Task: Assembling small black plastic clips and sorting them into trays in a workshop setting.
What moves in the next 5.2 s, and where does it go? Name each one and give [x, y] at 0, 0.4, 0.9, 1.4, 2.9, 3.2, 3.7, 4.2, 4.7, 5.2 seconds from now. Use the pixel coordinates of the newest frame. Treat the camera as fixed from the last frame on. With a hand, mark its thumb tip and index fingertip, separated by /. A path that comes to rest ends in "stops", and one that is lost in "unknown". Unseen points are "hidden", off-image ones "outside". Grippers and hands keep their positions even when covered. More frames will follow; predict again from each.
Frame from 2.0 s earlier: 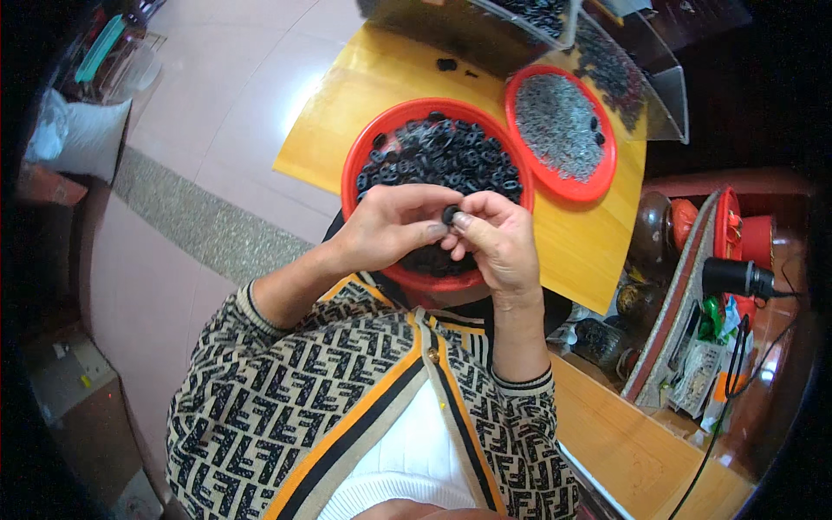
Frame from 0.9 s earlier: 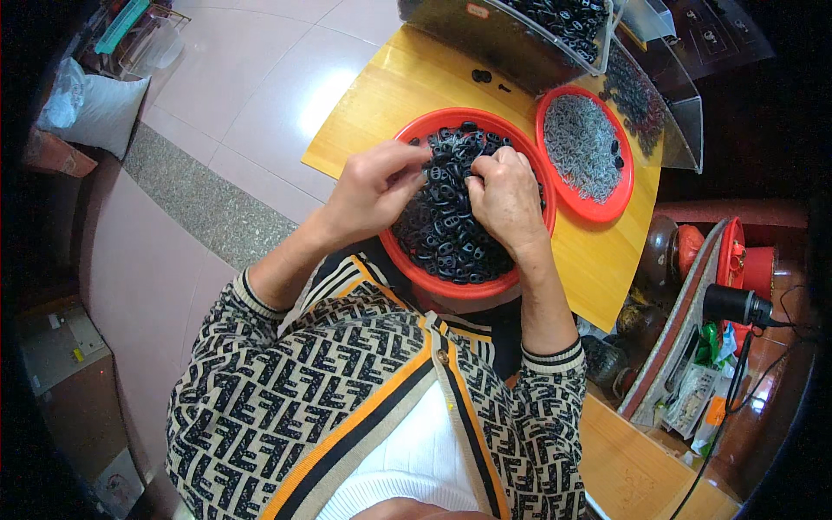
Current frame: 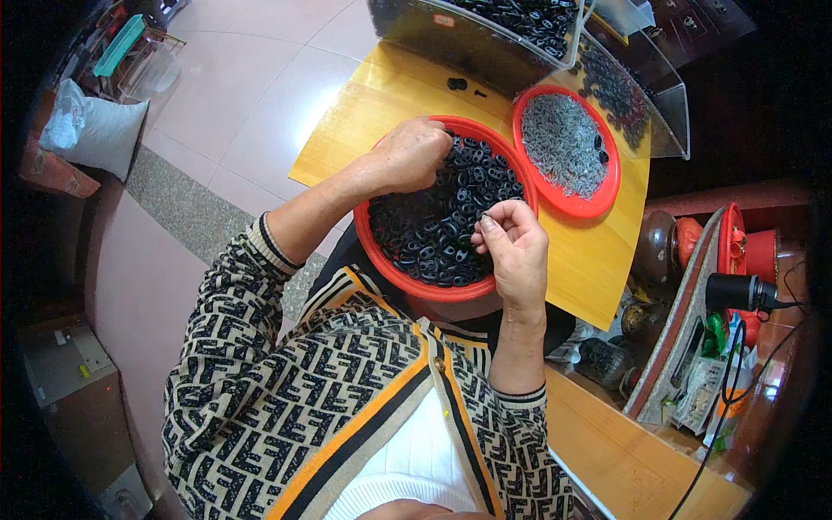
black plastic clip insert: [482, 217] [485, 220] [465, 222] [453, 223] [452, 223] [455, 225] [458, 226] [460, 230] [483, 231] [473, 230]
left hand: [431, 160]/[431, 158] [438, 160]/[438, 159] [430, 209]/[437, 202] [436, 221]/[448, 197] [442, 229]/[451, 214] [445, 227]/[453, 212] [445, 223]/[452, 205] [449, 227]/[455, 215] [426, 180]/[436, 161] [422, 162]/[435, 147]
right hand: [483, 219]/[484, 218] [487, 222]/[487, 212] [470, 222]/[465, 210] [455, 229]/[462, 219] [452, 234]/[457, 228] [455, 232]/[460, 227] [459, 230]/[464, 223] [460, 237]/[463, 234] [488, 229]/[491, 225] [479, 231]/[481, 225]

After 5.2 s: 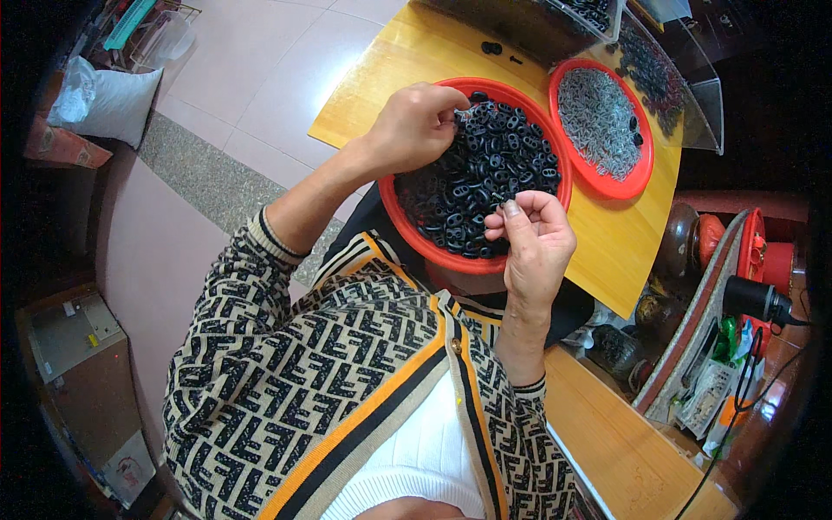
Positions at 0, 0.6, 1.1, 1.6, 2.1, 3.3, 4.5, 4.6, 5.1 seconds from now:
black plastic clip insert: [504, 201] [489, 194] [501, 186] [486, 191] [485, 189] [494, 194] [489, 206] stops
black oval plastic clip shell: hidden [478, 185] [476, 199] [467, 194] [474, 178] [473, 196] [472, 202] stops
left hand: [451, 125]/[466, 110] [470, 187]/[488, 174] [471, 203]/[479, 193] [463, 200]/[470, 186] [466, 186]/[476, 170] [467, 203]/[474, 187] [463, 213]/[477, 186] [464, 214]/[477, 187] [471, 218]/[482, 193]
right hand: [511, 204]/[512, 197] [498, 199]/[490, 181] [509, 190]/[506, 173] [495, 195]/[493, 179] [494, 193]/[491, 176] [502, 200]/[499, 184] [491, 212]/[492, 199] stops

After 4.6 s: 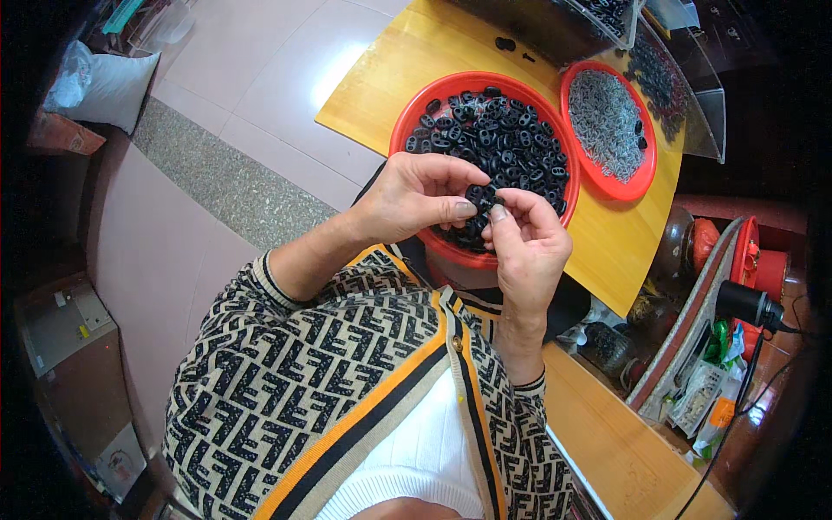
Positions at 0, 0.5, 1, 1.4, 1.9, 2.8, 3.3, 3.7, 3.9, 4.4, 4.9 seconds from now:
black oval plastic clip shell: [477, 196] [480, 201] [479, 210] [484, 221] [481, 212] hidden hidden hidden hidden hidden hidden
black plastic clip insert: hidden hidden hidden hidden hidden hidden hidden hidden [519, 150] [522, 192] [513, 186]
left hand: [470, 209]/[484, 181] [476, 213]/[489, 188] [473, 217]/[490, 196] [476, 230]/[494, 216] [476, 218]/[494, 199] [433, 151]/[441, 122] [466, 113]/[483, 108] [465, 121]/[471, 122] [467, 121]/[467, 123] [476, 122]/[482, 123] [480, 155]/[482, 153]
right hand: [496, 208]/[498, 195] [492, 206]/[493, 192] [494, 217]/[492, 196] [495, 228]/[489, 203] [490, 219]/[489, 202] [589, 113]/[589, 105] [504, 137]/[503, 127] [508, 140]/[507, 134] [529, 156]/[530, 151] [523, 198]/[523, 183] [518, 189]/[521, 180]

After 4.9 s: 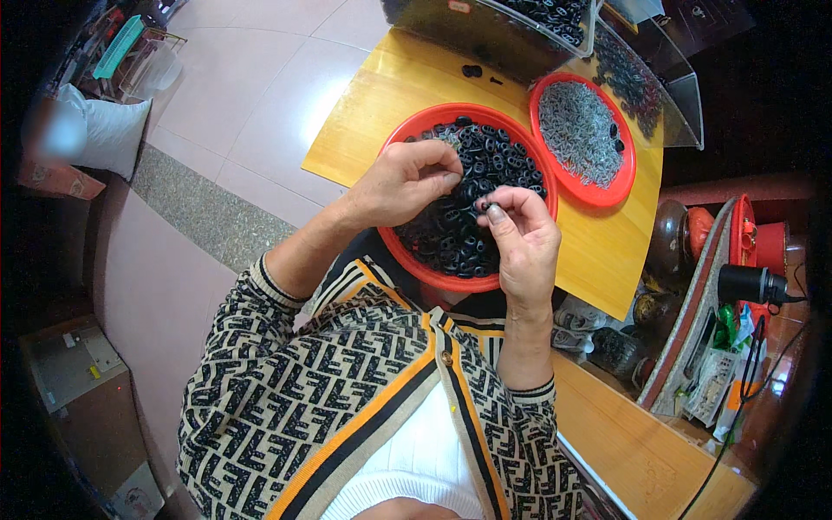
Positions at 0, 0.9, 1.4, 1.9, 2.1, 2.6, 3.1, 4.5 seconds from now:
black plastic clip insert: [486, 205] [494, 198] [468, 205] hidden hidden hidden hidden [465, 206]
left hand: [453, 180]/[455, 178] [445, 180]/[448, 178] [446, 204]/[453, 193] [441, 196]/[446, 179] [440, 182]/[445, 169] [435, 167]/[437, 151] [422, 150]/[427, 141] [450, 206]/[456, 180]
right hand: [491, 208]/[493, 199] [498, 199]/[499, 195] [476, 208]/[473, 198] [455, 194]/[457, 197] [455, 180]/[457, 183] [454, 174]/[454, 166] [462, 155]/[460, 157] [464, 214]/[472, 204]

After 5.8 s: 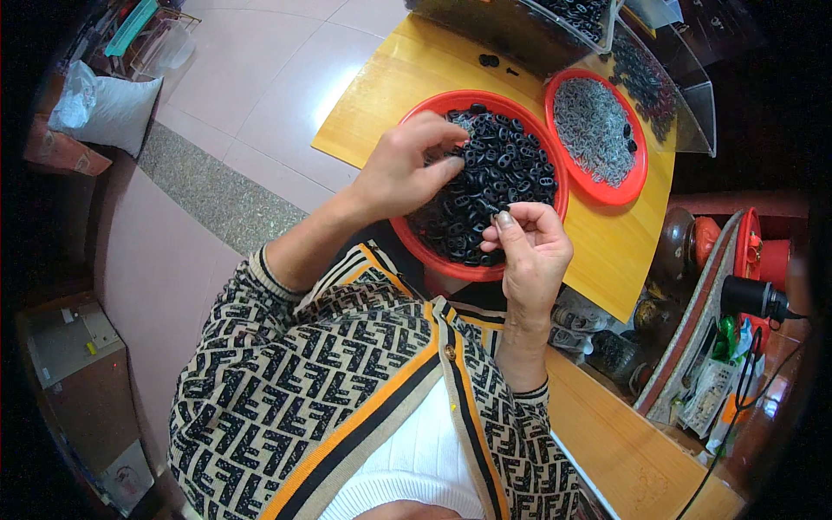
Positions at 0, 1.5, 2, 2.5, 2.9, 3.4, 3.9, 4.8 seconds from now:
black plastic clip insert: [501, 212] [492, 201] [480, 198] [484, 204] [478, 207] [476, 207] hidden hidden
left hand: [462, 166]/[470, 139] [455, 204]/[469, 198] [458, 210]/[469, 191] [449, 204]/[462, 184] [455, 210]/[466, 189] [458, 217]/[471, 194] [456, 214]/[469, 192] [454, 225]/[470, 201]
right hand: [503, 216]/[508, 209] [499, 204]/[496, 196] [488, 201]/[487, 193] [487, 211]/[491, 200] [481, 211]/[487, 202] [475, 212]/[480, 205] [479, 209]/[476, 203] [478, 220]/[473, 209]

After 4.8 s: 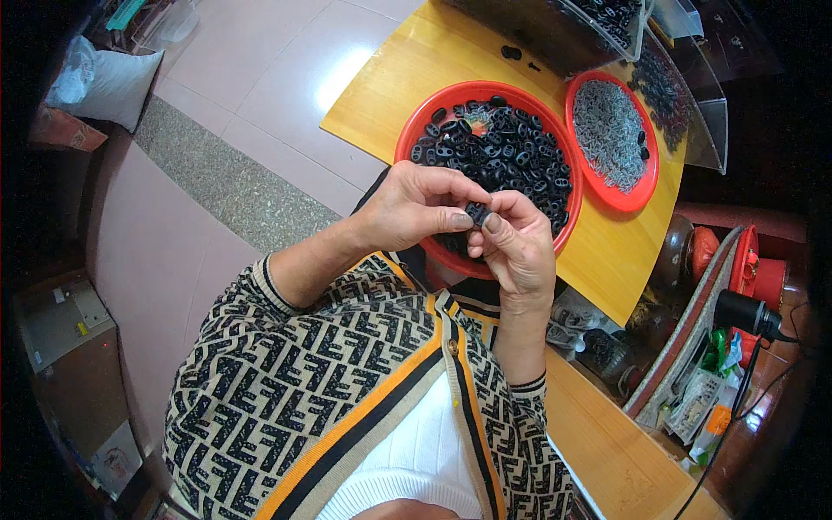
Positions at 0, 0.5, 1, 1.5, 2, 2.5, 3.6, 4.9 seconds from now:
left hand: [467, 219]/[485, 195] [475, 217]/[490, 194] [471, 210]/[490, 182] [445, 174]/[459, 147] [437, 136]/[452, 131] [459, 120]/[462, 118] [467, 107]/[464, 105] [487, 169]/[499, 140]
right hand: [493, 215]/[487, 204] [492, 206]/[488, 199] [500, 201]/[493, 190] [728, 126]/[723, 128] [561, 145]/[557, 142] [518, 135]/[512, 126] [521, 161]/[518, 155] [514, 178]/[513, 166]

